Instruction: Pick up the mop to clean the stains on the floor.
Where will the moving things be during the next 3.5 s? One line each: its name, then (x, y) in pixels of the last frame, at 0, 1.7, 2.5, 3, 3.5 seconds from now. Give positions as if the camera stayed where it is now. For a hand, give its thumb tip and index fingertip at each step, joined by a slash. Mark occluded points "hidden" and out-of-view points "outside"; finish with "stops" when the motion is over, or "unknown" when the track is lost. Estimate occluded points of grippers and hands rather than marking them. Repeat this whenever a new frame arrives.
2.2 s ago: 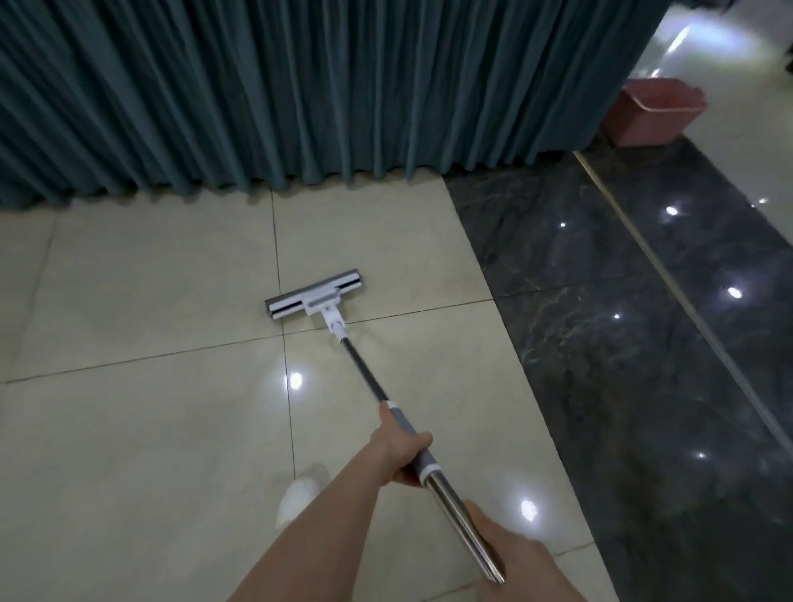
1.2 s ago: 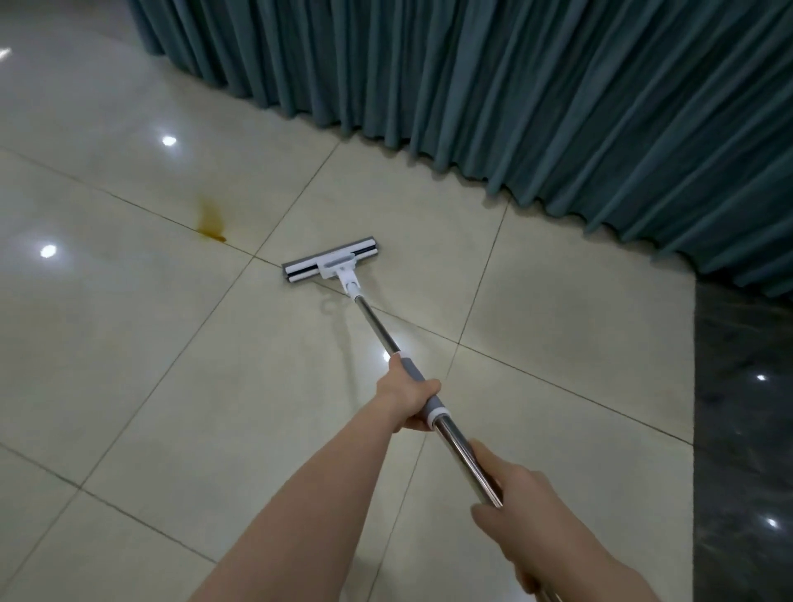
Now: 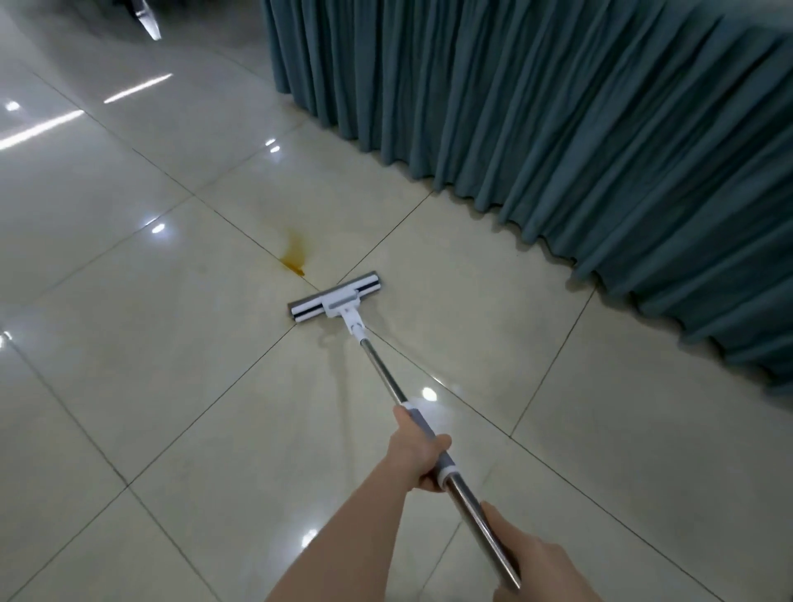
sponge mop with steel handle: (416, 417) (250, 226) hidden hidden (207, 128)
left hand: (444, 439)/(413, 418) (274, 245)/(261, 240) unknown
right hand: (486, 560)/(452, 476) (260, 271)/(259, 254) unknown

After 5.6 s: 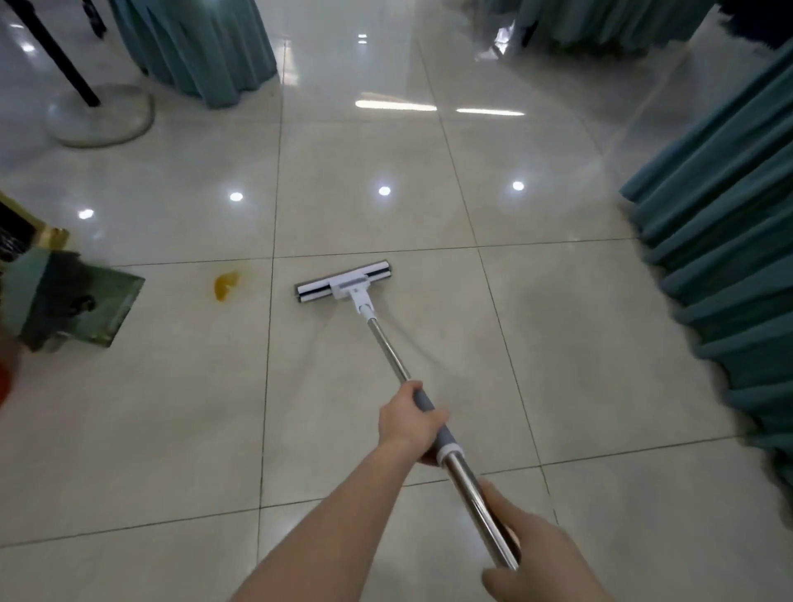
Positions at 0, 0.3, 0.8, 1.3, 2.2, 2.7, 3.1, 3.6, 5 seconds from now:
sponge mop with steel handle: hidden (333, 275) (302, 274) (253, 486) (164, 386) (150, 239) (145, 244) (188, 418) (125, 213)

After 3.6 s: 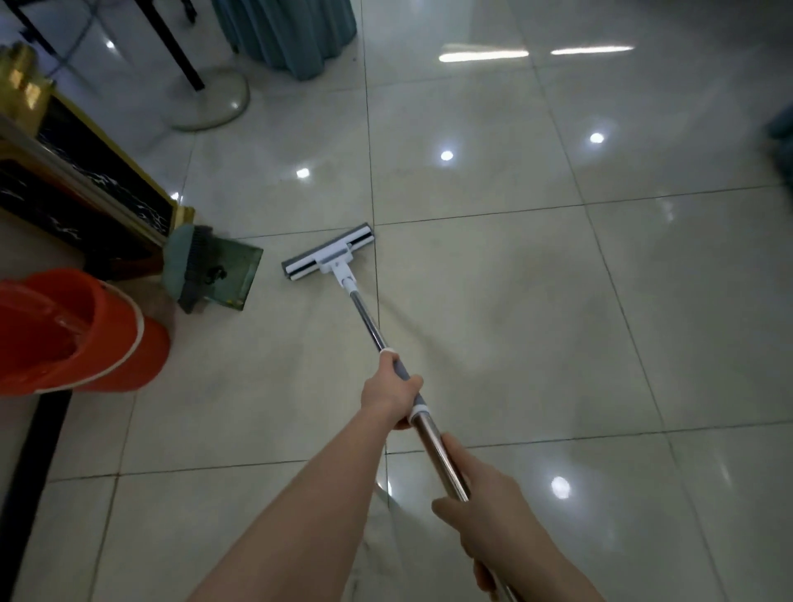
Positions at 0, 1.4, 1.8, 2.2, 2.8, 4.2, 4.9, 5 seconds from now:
sponge mop with steel handle: (398, 367) (288, 187) (294, 205) (330, 293) (369, 436) hidden hidden hidden
left hand: (417, 378)/(403, 360) (302, 198)/(297, 188) (309, 215)/(304, 205) (336, 277)/(335, 268) (414, 471)/(418, 459) unknown
right hand: (443, 500)/(431, 424) (289, 241)/(287, 217) (302, 253)/(294, 235) (329, 332)/(320, 311) outside unknown

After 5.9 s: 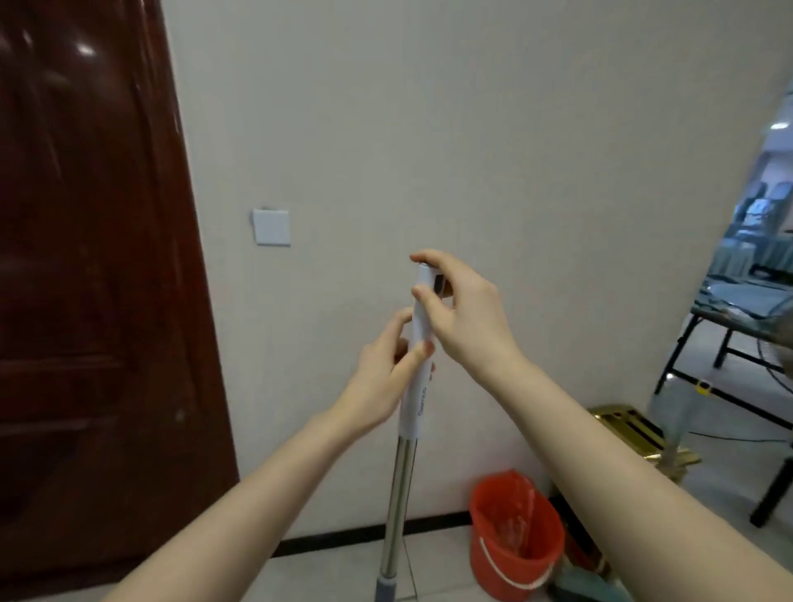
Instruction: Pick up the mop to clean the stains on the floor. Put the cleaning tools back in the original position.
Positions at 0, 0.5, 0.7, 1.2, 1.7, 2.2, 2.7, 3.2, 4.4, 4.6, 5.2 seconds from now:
sponge mop with steel handle: (396, 515) (316, 431) (312, 407) (322, 371) (334, 377) (335, 394) (310, 431) stops
green broom and dustpan set: (589, 583) (589, 583) (589, 583) (589, 583) (589, 583) (589, 583) (589, 583) (589, 583) (657, 450) (660, 451) (699, 498)
left hand: (436, 337)/(435, 315) (309, 269)/(305, 252) (309, 256)/(306, 242) (321, 240)/(317, 228) (331, 263)/(320, 235) (328, 281)/(322, 258) (453, 340)/(461, 336) (618, 443)/(627, 436) (679, 443)/(679, 444) (683, 446)/(680, 443) (702, 470)/(706, 466)
right hand: (419, 288)/(412, 259) (297, 233)/(293, 215) (299, 226)/(295, 211) (311, 217)/(304, 204) (325, 232)/(324, 205) (342, 248)/(344, 227) (489, 328)/(486, 326) (689, 461)/(684, 458) (684, 411)/(690, 409) (684, 415)/(690, 413) (708, 431)/(709, 423)

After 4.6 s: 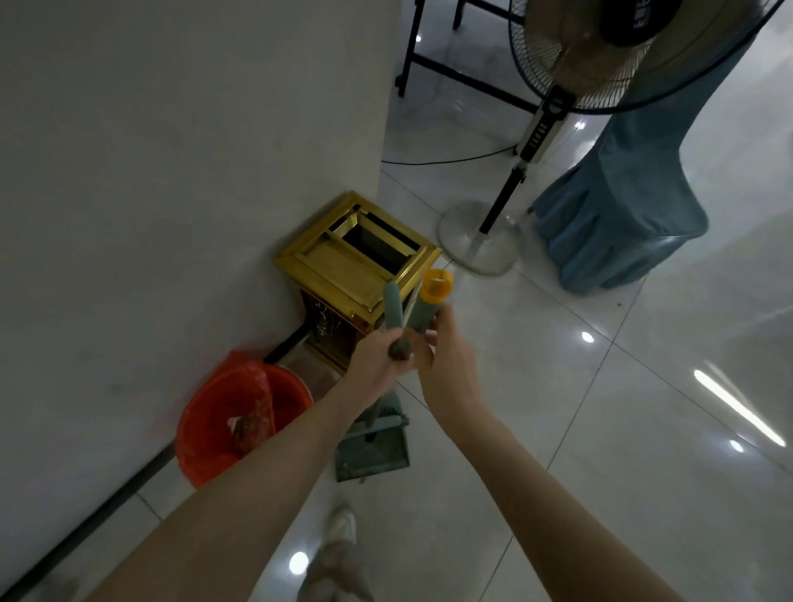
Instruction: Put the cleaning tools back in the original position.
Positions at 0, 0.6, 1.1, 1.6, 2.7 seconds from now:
green broom and dustpan set: (374, 425) (371, 486) (328, 567) (218, 596) (156, 542)
left hand: (415, 353)/(409, 355) (440, 549)/(446, 547) outside outside outside
right hand: (409, 329)/(419, 305) outside/(451, 589) outside outside outside

